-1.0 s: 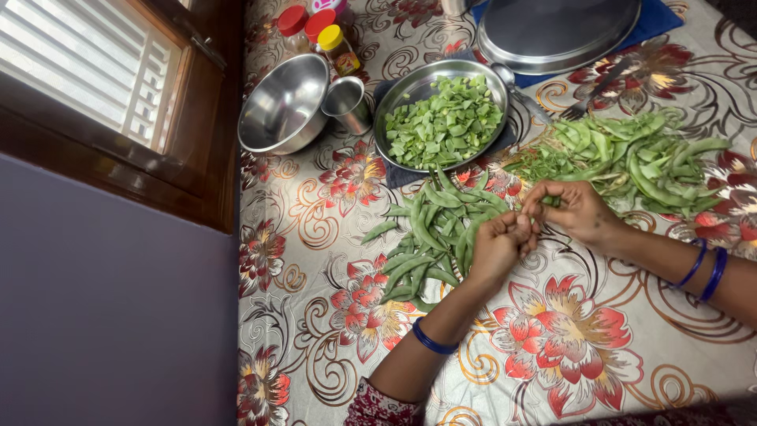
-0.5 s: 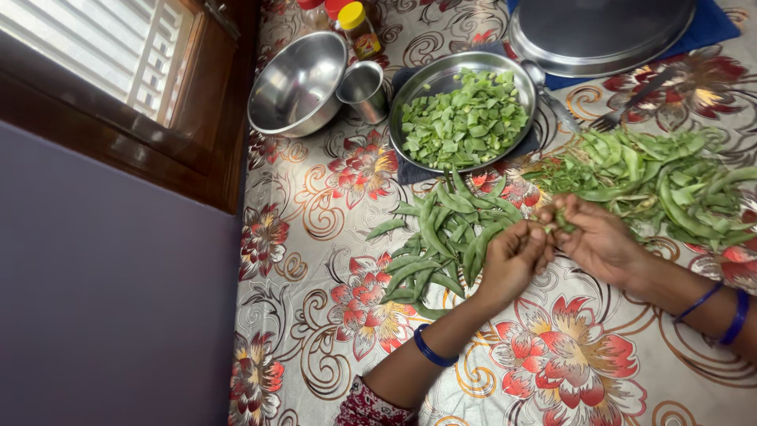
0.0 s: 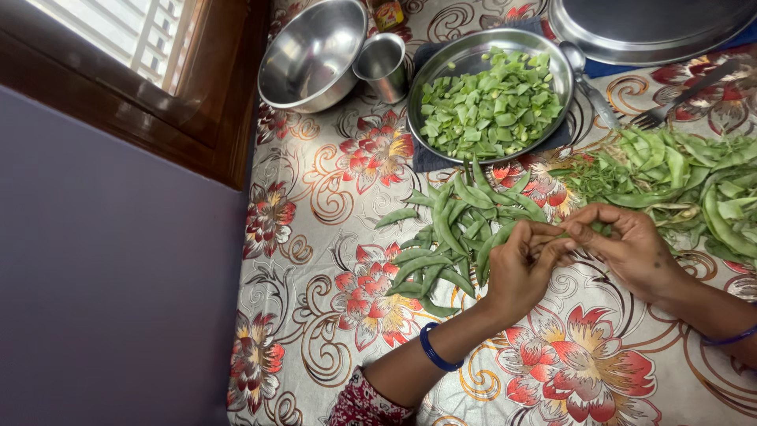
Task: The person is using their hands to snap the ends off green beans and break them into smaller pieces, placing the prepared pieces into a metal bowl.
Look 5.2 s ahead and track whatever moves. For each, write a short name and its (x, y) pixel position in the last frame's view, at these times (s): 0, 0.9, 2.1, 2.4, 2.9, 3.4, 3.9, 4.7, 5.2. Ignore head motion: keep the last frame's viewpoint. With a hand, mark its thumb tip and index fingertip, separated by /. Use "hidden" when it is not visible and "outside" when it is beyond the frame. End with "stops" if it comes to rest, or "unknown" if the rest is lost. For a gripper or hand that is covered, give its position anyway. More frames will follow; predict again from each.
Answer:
flat green bean pod: hidden hidden (597, 273) (587, 280) (576, 252) (669, 171) (593, 219) (578, 230) (570, 237)
left hand: (562, 241)/(554, 233) (508, 194)/(479, 169) (570, 244)/(565, 236) (559, 252)/(560, 244) (557, 250)/(557, 242) (527, 239)/(530, 235) (558, 240)/(560, 226) (564, 252)/(556, 235) (551, 240)/(561, 236)
right hand: (577, 230)/(568, 229) (492, 97)/(498, 70) (585, 238)/(574, 232) (570, 246)/(566, 248) (582, 220)/(576, 218) (713, 137)/(708, 137) (617, 190)/(613, 185) (578, 255)/(566, 236) (580, 244)/(579, 231)

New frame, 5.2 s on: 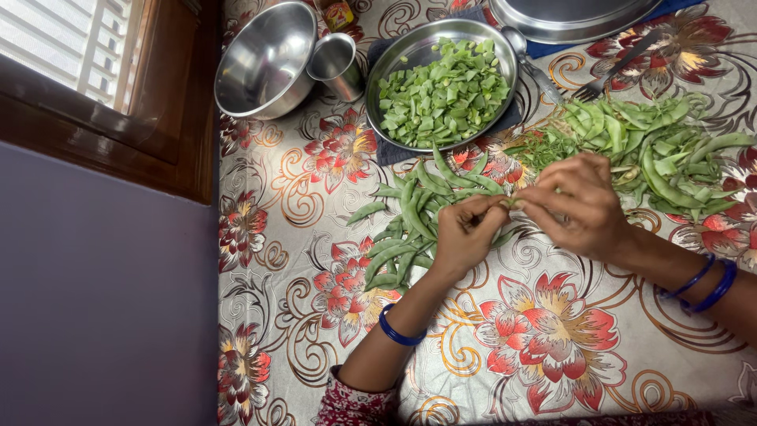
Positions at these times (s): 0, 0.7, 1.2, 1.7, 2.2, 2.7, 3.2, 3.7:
flat green bean pod: (516, 202) (596, 108) (516, 189) (510, 209) (504, 228) (507, 194) (510, 206) (512, 219)
left hand: (500, 207)/(510, 203) (525, 219)/(517, 201) (508, 201)/(507, 185) (504, 213)/(505, 217) (506, 204)/(515, 211) (509, 196)/(520, 194) (514, 204)/(508, 209) (519, 201)/(517, 214)
right hand: (524, 207)/(521, 195) (630, 92)/(642, 87) (526, 188)/(518, 178) (525, 208)/(525, 203) (540, 209)/(523, 202) (552, 154)/(544, 148) (512, 197)/(518, 197) (510, 194)/(518, 194)

